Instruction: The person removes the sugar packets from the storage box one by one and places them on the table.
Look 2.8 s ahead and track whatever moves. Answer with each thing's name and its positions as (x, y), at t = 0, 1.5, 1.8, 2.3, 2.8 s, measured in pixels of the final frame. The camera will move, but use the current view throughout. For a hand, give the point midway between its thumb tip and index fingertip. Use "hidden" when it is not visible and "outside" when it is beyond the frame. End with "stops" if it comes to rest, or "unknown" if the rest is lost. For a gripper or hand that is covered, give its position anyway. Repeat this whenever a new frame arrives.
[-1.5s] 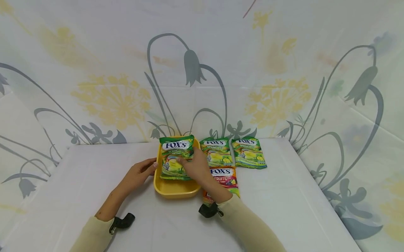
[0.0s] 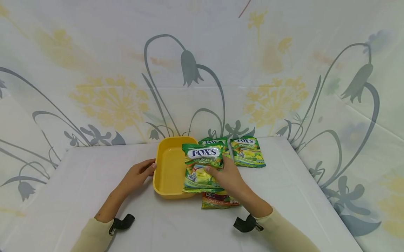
green Fox's candy packet: (204, 168) (248, 174) (255, 176) (256, 181) (256, 182)
right hand: (209, 161) (251, 169) (257, 171) (258, 176) (263, 176)

